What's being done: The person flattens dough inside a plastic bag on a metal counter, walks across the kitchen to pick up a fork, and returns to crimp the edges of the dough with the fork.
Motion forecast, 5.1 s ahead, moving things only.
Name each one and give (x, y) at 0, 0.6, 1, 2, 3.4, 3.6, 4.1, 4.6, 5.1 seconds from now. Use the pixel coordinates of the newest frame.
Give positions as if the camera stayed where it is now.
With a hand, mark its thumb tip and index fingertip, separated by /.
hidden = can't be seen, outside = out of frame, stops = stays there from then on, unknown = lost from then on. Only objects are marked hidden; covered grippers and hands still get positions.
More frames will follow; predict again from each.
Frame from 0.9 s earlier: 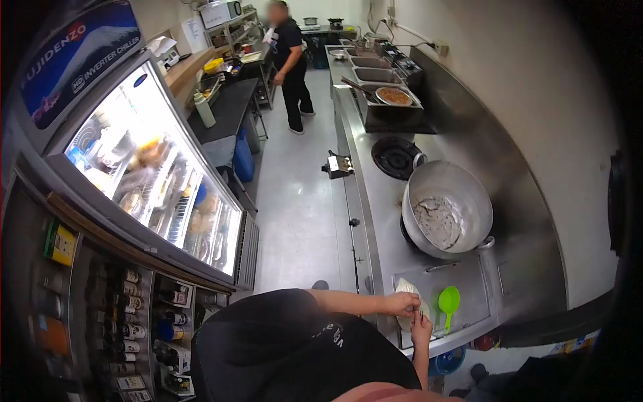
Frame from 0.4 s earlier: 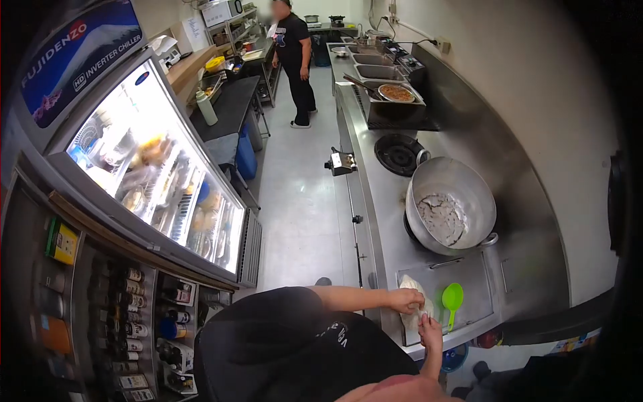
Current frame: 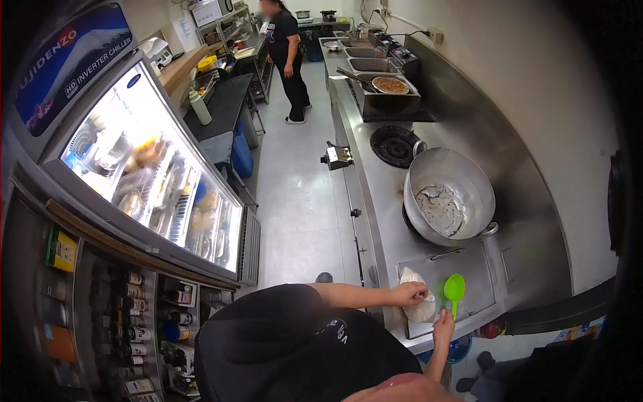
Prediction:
left hand: (419, 302)/(424, 295) (417, 304)/(421, 295) (419, 304)/(424, 295) (432, 284)/(424, 281) (413, 308)/(417, 298) (420, 298)/(418, 289) (419, 289)/(426, 283) (411, 279)/(412, 279) (415, 283)/(416, 284)
right hand: (441, 310)/(436, 316) (421, 301)/(425, 300) (446, 303)/(449, 298) (429, 338)/(435, 332) (438, 321)/(442, 313) (436, 319)/(444, 311) (434, 299)/(437, 294) (434, 298)/(434, 294) (414, 301)/(421, 292)

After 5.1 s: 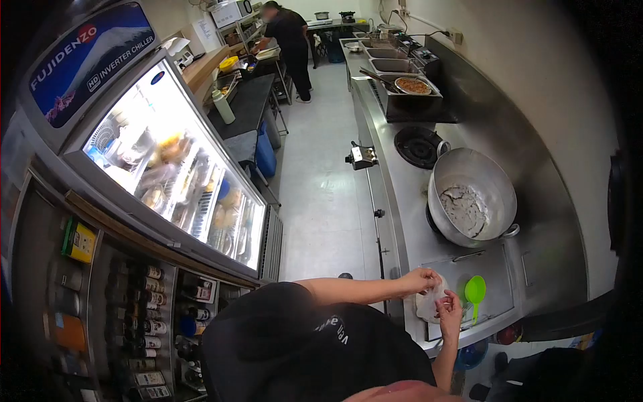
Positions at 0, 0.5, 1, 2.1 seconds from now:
right hand: (437, 301)/(443, 292) (433, 292)/(433, 285) (465, 297)/(460, 293) (456, 311)/(449, 307)

